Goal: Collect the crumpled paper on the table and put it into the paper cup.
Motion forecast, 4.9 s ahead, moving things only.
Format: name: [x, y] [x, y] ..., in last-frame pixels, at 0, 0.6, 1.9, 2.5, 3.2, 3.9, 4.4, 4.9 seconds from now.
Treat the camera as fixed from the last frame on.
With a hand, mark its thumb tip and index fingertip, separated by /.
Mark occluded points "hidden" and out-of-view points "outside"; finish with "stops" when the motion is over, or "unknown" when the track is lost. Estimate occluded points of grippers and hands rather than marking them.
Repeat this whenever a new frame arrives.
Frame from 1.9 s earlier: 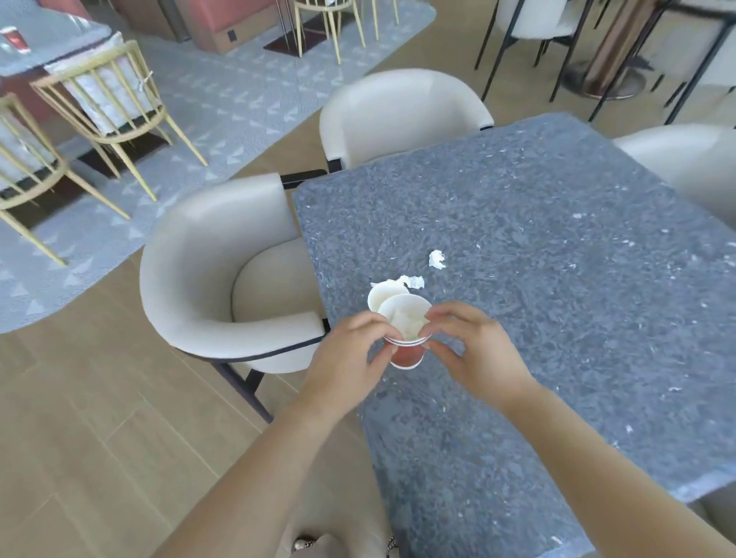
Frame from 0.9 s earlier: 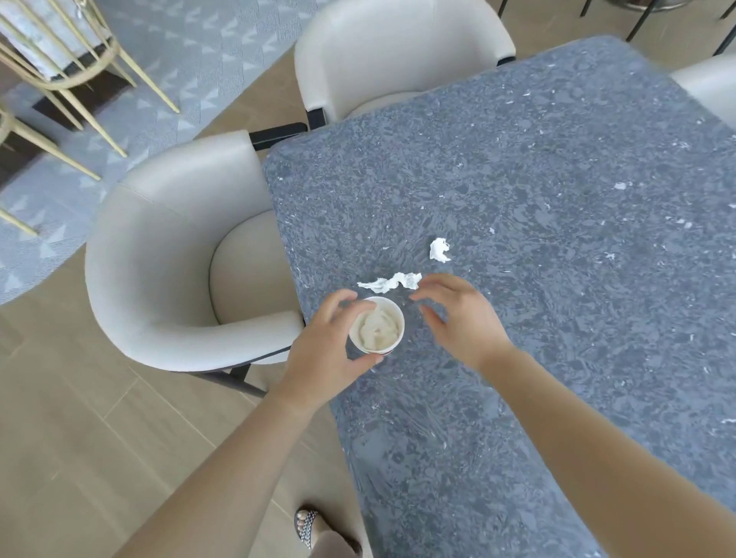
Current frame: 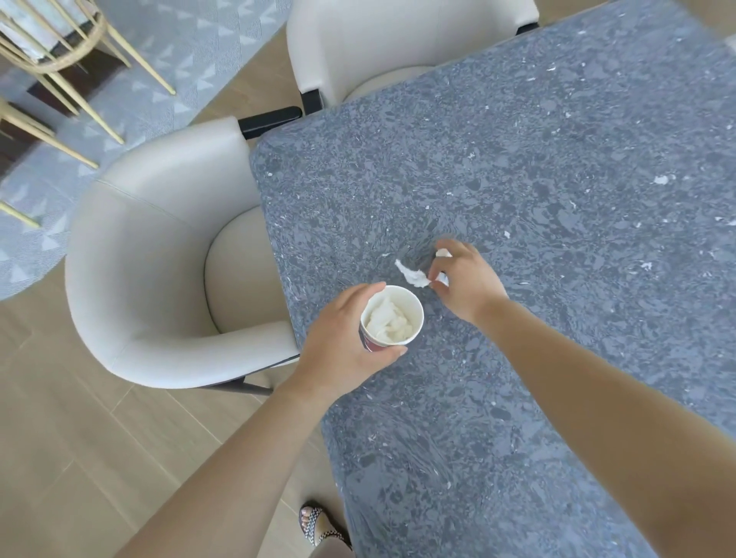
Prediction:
red paper cup stack with crumpled paper: [391, 318] [379, 355] outside outside outside outside outside outside
twisted white paper strip: [414, 275] [414, 311] outside hidden hidden hidden hidden hidden
crumpled white paper wad: [443, 255] [445, 353] hidden hidden hidden hidden hidden hidden
left hand: [406, 349]/[387, 283] [396, 390]/[372, 316] outside outside outside outside outside outside
right hand: [438, 279]/[434, 278] [439, 321]/[430, 317] outside outside outside outside outside outside

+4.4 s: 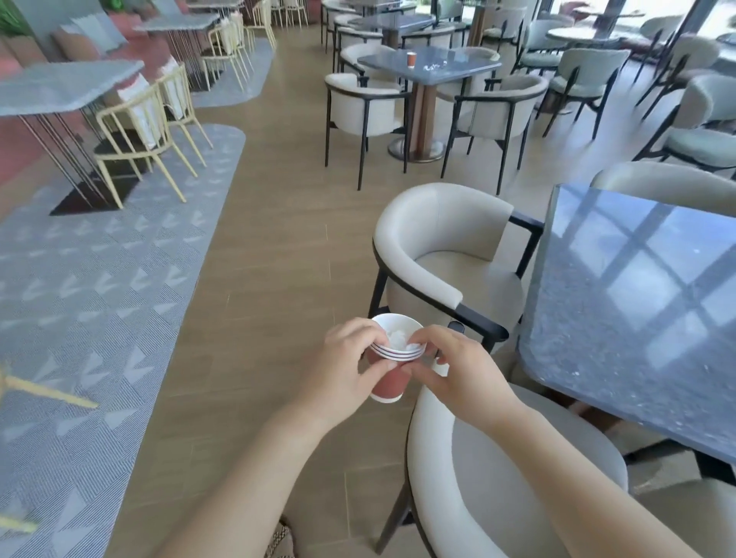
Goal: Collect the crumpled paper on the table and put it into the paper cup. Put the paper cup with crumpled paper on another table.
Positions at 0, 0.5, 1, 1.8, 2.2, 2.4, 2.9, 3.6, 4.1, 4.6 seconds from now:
red paper cup stack with crumpled paper: [394, 344] [272, 252] [223, 229] [325, 140] [338, 115] [348, 93] [389, 74] [412, 54] [420, 44] [422, 41]
red paper cup: [390, 385] [262, 280] [218, 251] [320, 151] [335, 124] [344, 101] [384, 82] [409, 60] [416, 49] [420, 45]
left hand: [390, 362]/[387, 349] [268, 266]/[267, 253] [219, 243]/[215, 233] [317, 148]/[320, 133] [333, 121]/[336, 111] [342, 98]/[344, 93] [385, 78]/[386, 76] [408, 57]/[408, 56] [418, 47]/[416, 45] [421, 44]/[420, 41]
right hand: [405, 365]/[410, 344] [277, 269]/[278, 264] [233, 243]/[229, 231] [329, 149]/[329, 145] [341, 120]/[341, 116] [351, 99]/[351, 95] [390, 79]/[391, 77] [414, 58]/[413, 56] [420, 50]/[421, 48] [424, 45]/[424, 44]

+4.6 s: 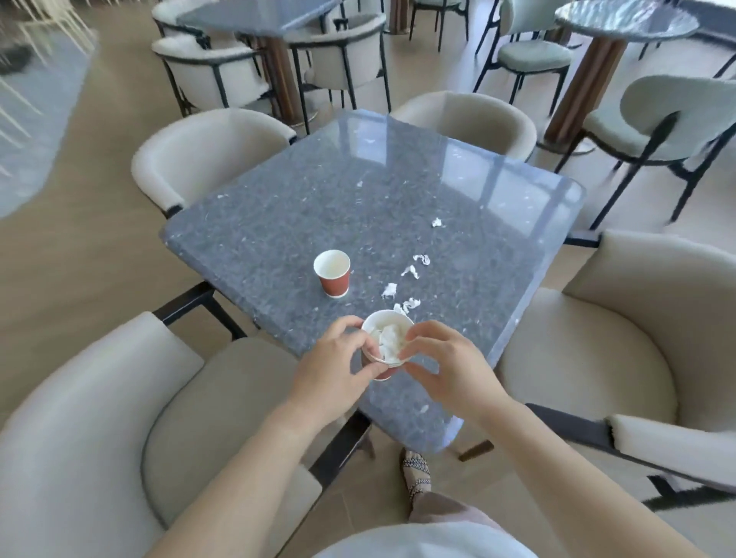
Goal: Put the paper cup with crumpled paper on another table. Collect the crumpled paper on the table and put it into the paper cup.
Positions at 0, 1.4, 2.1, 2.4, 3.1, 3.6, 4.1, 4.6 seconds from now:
red paper cup stack with crumpled paper: [386, 339] [370, 243] [359, 245] [357, 251] [356, 254] [390, 222] [394, 220] [381, 250]
crumpled white paper scrap: [422, 259] [422, 259] [396, 280] [397, 292] hidden hidden hidden hidden
crumpled white paper scrap: [411, 272] [411, 272] [411, 272] [392, 289] hidden hidden hidden hidden
small white paper wad: [437, 222] [437, 222] [437, 222] [437, 222] [437, 222] [437, 222] [434, 241] [412, 286]
left hand: [387, 366]/[377, 361] [373, 261]/[367, 258] [363, 263]/[359, 259] [360, 268]/[356, 266] [368, 269]/[335, 235] [397, 233]/[378, 206] [400, 232]/[383, 204] [388, 264]/[370, 232]
right hand: [405, 368]/[403, 359] [414, 265]/[405, 251] [395, 280]/[384, 278] [397, 289]/[386, 292] [378, 239]/[370, 227] [431, 223]/[424, 217] [438, 240]/[426, 241] [412, 289]/[402, 287]

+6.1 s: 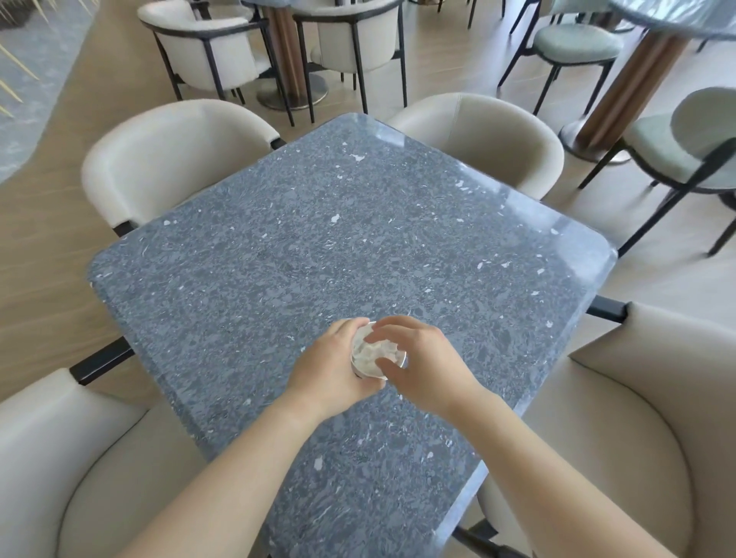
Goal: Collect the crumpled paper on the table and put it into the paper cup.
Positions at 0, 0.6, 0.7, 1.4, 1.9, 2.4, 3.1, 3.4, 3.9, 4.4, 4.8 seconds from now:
red paper cup stack with crumpled paper: [375, 352] [309, 434] [275, 483] hidden hidden hidden hidden hidden hidden hidden hidden
left hand: [387, 380]/[369, 316] [338, 484]/[314, 377] [302, 535]/[275, 420] unknown
right hand: [384, 359]/[364, 341] [334, 458]/[299, 449] [283, 517]/[258, 506] outside unknown

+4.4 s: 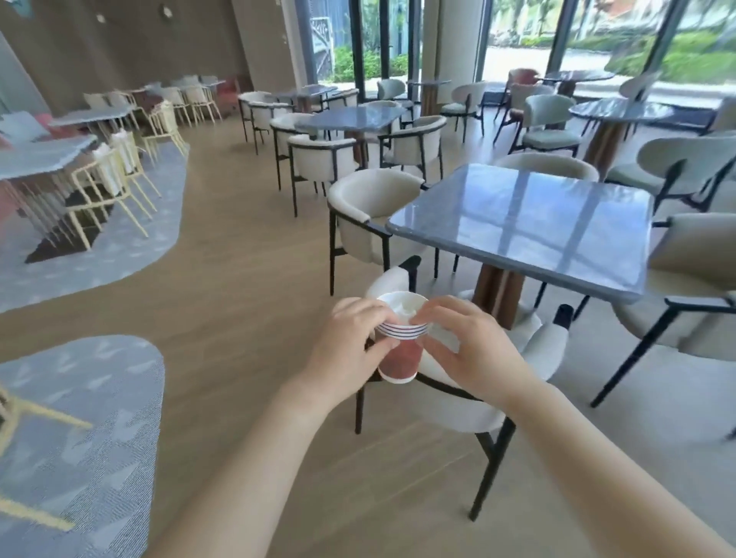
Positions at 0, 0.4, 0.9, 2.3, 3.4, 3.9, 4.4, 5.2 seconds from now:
red paper cup stack with crumpled paper: [401, 324] [735, 474] hidden hidden hidden hidden hidden hidden
red paper cup: [400, 361] [722, 532] hidden hidden hidden hidden hidden hidden
left hand: [395, 341]/[396, 325] [727, 507]/outside unknown
right hand: [419, 339]/[412, 322] outside unknown

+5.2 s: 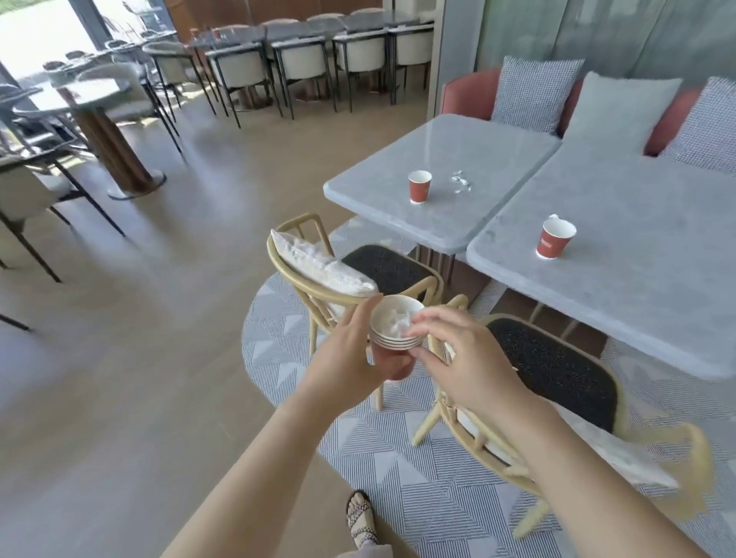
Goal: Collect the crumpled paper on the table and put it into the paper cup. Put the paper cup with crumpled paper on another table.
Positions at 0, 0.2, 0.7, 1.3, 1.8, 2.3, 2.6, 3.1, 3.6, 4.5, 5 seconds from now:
red paper cup stack with crumpled paper: [397, 329] [402, 270] [474, 238] [519, 228] [526, 228] stops
red paper cup: [394, 364] [396, 298] hidden hidden hidden hidden hidden hidden hidden hidden hidden
red paper cup: [554, 238] [554, 238] [554, 238] [554, 238] [554, 238] [566, 230] [565, 190] [477, 179] [462, 203] [478, 206] [488, 207]
red paper cup: [420, 186] [420, 186] [420, 186] [420, 186] [420, 186] [420, 186] [420, 186] [419, 183] [439, 175] [480, 191] [485, 194]
left hand: [414, 359]/[387, 294] [413, 292]/[397, 238] [484, 254]/[477, 217] [522, 239]/[523, 209] [525, 237]/[529, 212] [516, 237]/[527, 200] [499, 219]/[505, 193] [420, 186]/[424, 177] [434, 177]/[437, 176] [480, 203]/[486, 196] [549, 272]/[557, 269]
right hand: [412, 350]/[405, 335] [412, 289]/[407, 276] [488, 251]/[485, 239] [569, 237]/[567, 228] [555, 239]/[558, 229] [564, 233]/[566, 231] [558, 196]/[559, 192] [474, 184]/[475, 181] [463, 211]/[461, 209] [506, 244]/[507, 235] [547, 315]/[548, 311]

